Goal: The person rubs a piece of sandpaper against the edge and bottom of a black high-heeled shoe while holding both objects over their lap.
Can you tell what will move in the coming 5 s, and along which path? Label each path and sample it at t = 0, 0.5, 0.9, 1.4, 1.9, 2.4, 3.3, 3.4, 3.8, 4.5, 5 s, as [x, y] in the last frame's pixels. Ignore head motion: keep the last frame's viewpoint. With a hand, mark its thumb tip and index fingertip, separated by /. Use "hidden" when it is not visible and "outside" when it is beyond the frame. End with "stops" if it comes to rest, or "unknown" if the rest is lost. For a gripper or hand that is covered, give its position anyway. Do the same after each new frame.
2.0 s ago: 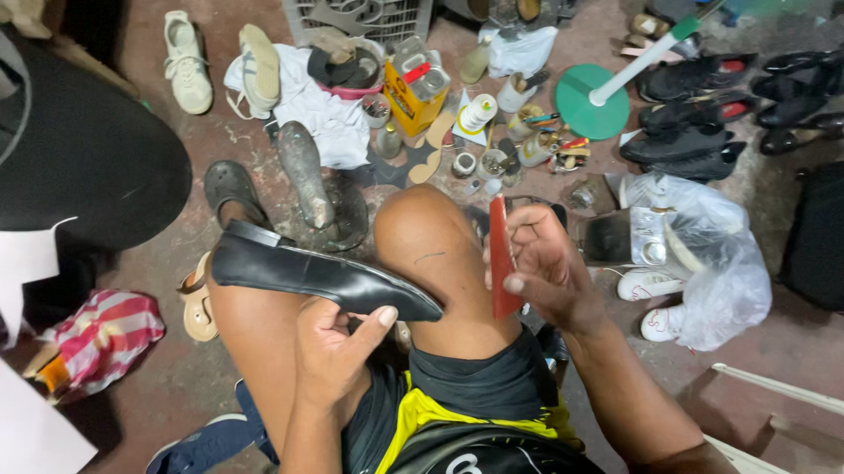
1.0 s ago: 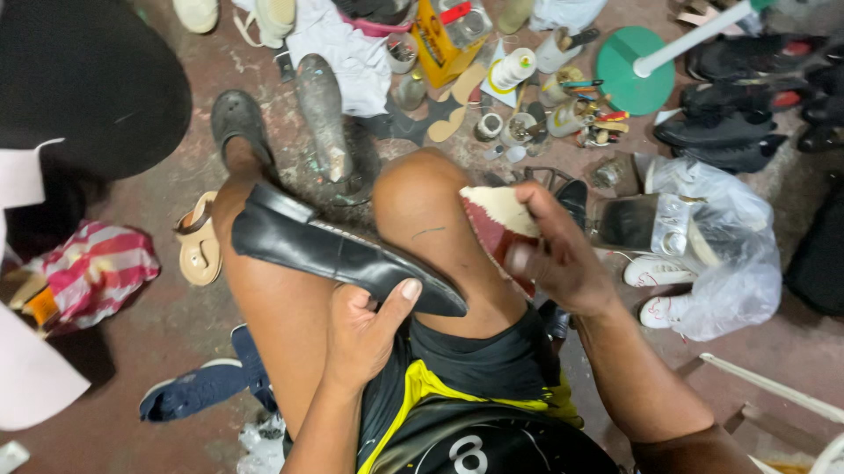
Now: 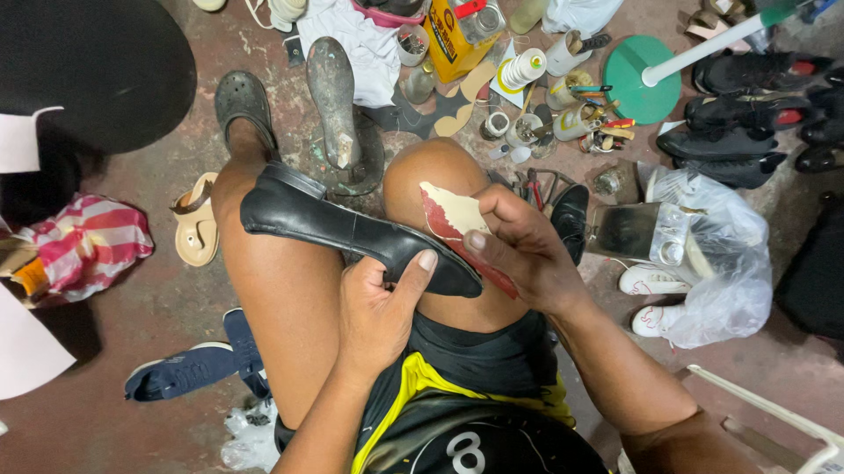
black leather heeled shoe: [356, 233] [361, 232] [356, 227] [360, 224] [360, 221] [353, 219] stops
red and cream sandpaper piece: [459, 228] [451, 221] [463, 233] [462, 230] [457, 221] [469, 172] [468, 228] [449, 216] [459, 211] [470, 226] [466, 182]
left hand: [429, 260]/[432, 259] [432, 255]/[436, 259] [427, 251]/[430, 252] [421, 253]/[429, 260] [419, 248]/[424, 253] [412, 244]/[416, 250] [415, 248]/[416, 253] [411, 246]/[414, 251] [412, 242]/[413, 247] stops
right hand: [472, 238]/[464, 222] [458, 233]/[454, 217] [466, 244]/[463, 229] [470, 240]/[464, 223] [460, 237]/[459, 218] [469, 190]/[467, 173] [468, 243]/[471, 225] [455, 244]/[461, 228] [463, 240]/[469, 223] [466, 255]/[471, 235] [470, 211]/[470, 196]

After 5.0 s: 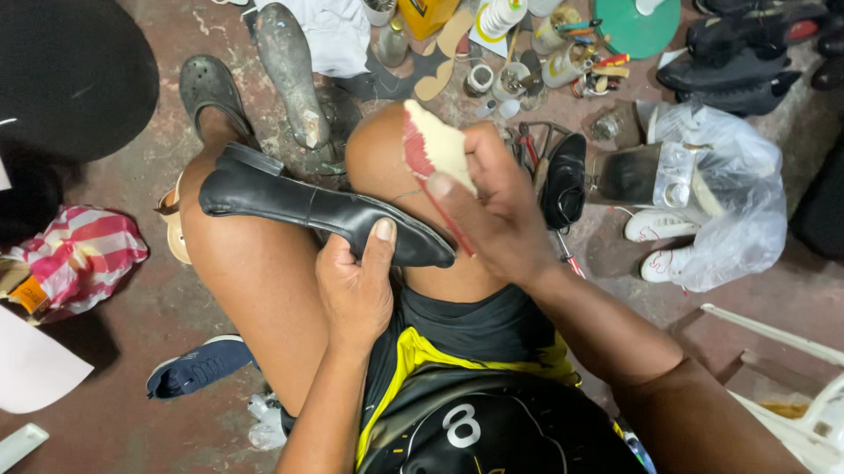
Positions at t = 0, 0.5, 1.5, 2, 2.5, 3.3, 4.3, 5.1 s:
red and cream sandpaper piece: [437, 158] [435, 205] [440, 212] [449, 178] [454, 208] [444, 193] [424, 193] [423, 164]
left hand: [385, 225]/[388, 230] [389, 230]/[393, 232] [389, 228]/[395, 234] [387, 240]/[392, 243] [384, 252]/[389, 237] [382, 243]/[392, 236] [390, 234]/[395, 238] [389, 232]/[394, 232]
right hand: [443, 189]/[443, 171] [430, 219]/[433, 198] [434, 225]/[436, 198] [460, 203]/[451, 177] [440, 263]/[446, 198] [434, 241]/[437, 175] [438, 227]/[439, 189] [438, 195]/[433, 163]

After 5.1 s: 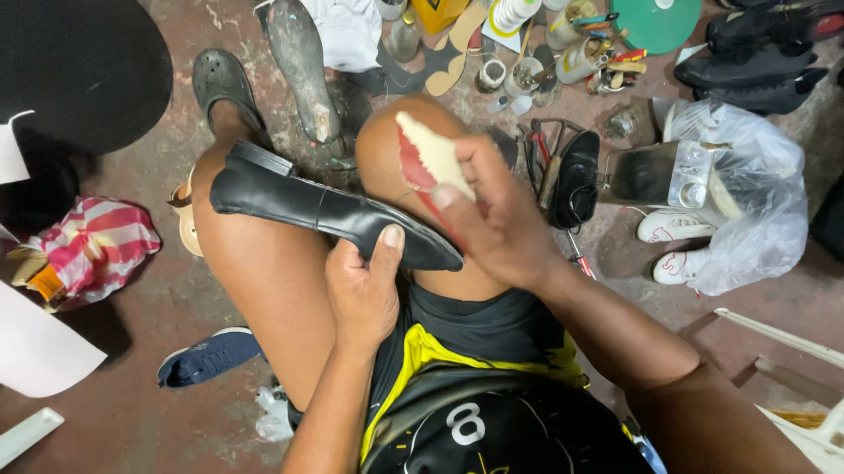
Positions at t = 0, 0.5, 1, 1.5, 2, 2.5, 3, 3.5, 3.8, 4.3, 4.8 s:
red and cream sandpaper piece: [430, 162] [447, 210] [424, 184] [414, 187] [403, 182] [389, 174] [406, 181] [394, 169] [392, 180] [369, 163] [380, 129]
right hand: [445, 194]/[439, 161] [447, 226]/[442, 190] [432, 211]/[424, 175] [425, 216]/[416, 181] [399, 203]/[389, 167] [404, 208]/[403, 175] [406, 196]/[399, 163] [400, 195]/[398, 161] [389, 196]/[379, 153] [384, 192]/[378, 156] [388, 154]/[376, 118]

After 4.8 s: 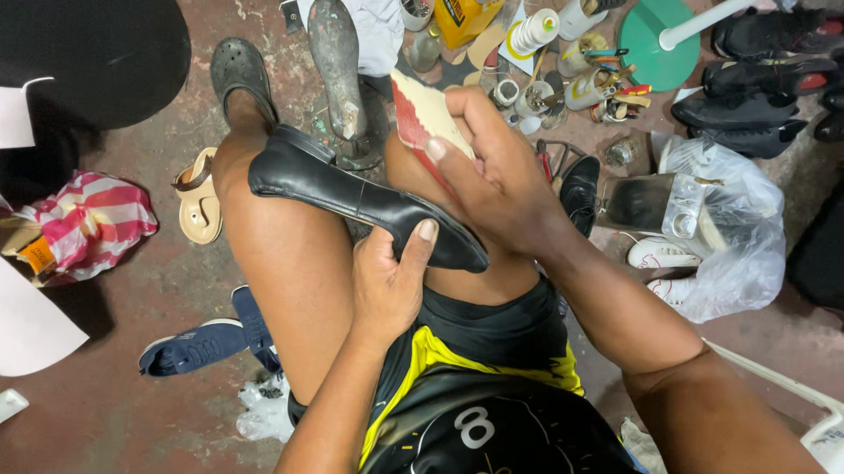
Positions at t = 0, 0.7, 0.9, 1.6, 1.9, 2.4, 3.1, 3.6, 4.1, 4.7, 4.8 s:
red and cream sandpaper piece: [426, 124] [430, 167] [419, 158] [428, 164] [448, 177] [427, 154] [437, 168] [416, 135] [479, 173] [466, 200] [468, 193]
left hand: [429, 224]/[430, 224] [427, 222]/[426, 223] [428, 227]/[427, 228] [429, 227]/[427, 228] [428, 227]/[427, 224] [428, 225]/[425, 226] [431, 228]/[428, 229] [431, 227]/[428, 225] [419, 240]/[425, 239] stops
right hand: [432, 147]/[423, 113] [435, 194]/[432, 160] [421, 180]/[415, 142] [438, 191]/[435, 153] [445, 194]/[445, 157] [435, 185]/[437, 147] [440, 200]/[445, 155] [426, 160]/[430, 127] [473, 224]/[479, 174] [464, 243]/[474, 184] [461, 236]/[471, 177]

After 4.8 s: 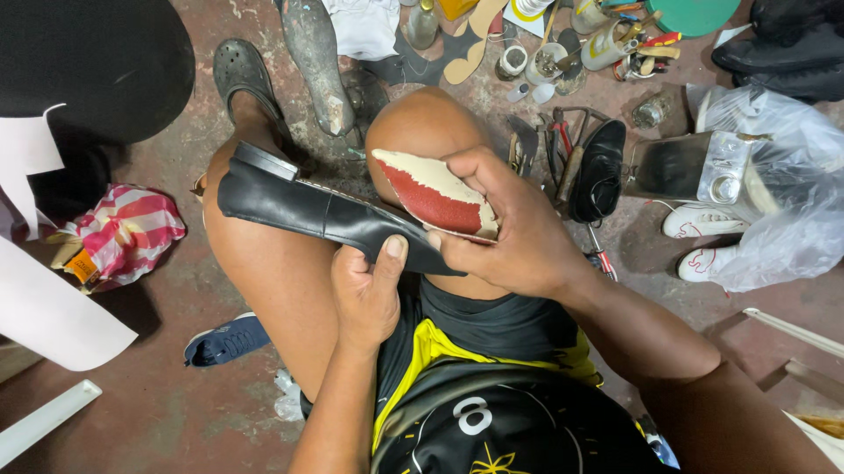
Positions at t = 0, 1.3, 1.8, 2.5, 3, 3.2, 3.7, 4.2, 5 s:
red and cream sandpaper piece: [435, 195] [415, 172] [409, 170] [407, 160] [427, 178] [404, 159] [422, 135] [402, 162] [423, 173]
left hand: [397, 240]/[407, 238] [412, 228]/[413, 226] stops
right hand: [432, 240]/[436, 177] [423, 205]/[427, 187] [421, 197]/[430, 177] [420, 195]/[435, 179] [428, 196]/[436, 174] [423, 193]/[427, 173] [427, 164]/[436, 150] [412, 200]/[424, 175] [423, 203]/[432, 173]

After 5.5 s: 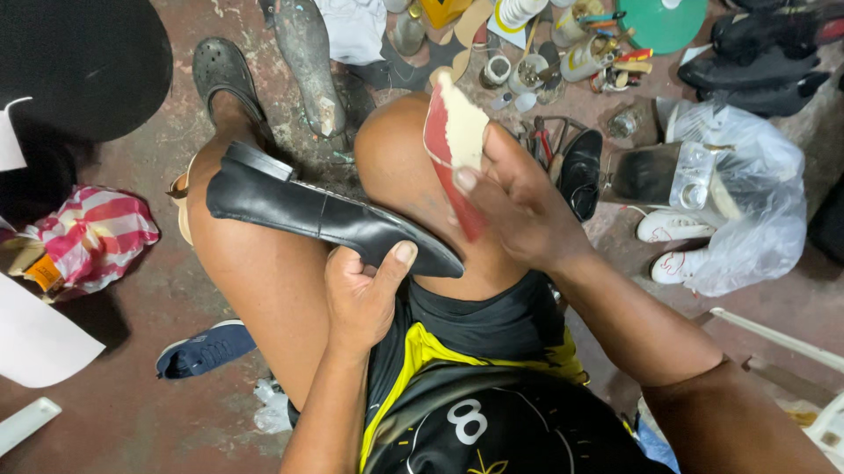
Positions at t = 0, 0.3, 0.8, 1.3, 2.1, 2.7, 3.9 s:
black leather heeled shoe: [331, 217] [335, 217] [336, 217] [334, 216] [336, 207] stops
red and cream sandpaper piece: [456, 146] [465, 177] [457, 186] [467, 177] [416, 181] [440, 185] [417, 161]
left hand: [408, 246]/[406, 241] [408, 248]/[409, 242] [409, 248]/[409, 241] [409, 247]/[407, 240] [417, 237]/[417, 227] [422, 234]/[420, 231] [392, 225]/[406, 239]
right hand: [469, 181]/[452, 125] [445, 237]/[449, 150] [442, 245]/[436, 175] [456, 243]/[451, 156] [429, 214]/[447, 211] [443, 212]/[466, 209] [422, 197]/[436, 186]

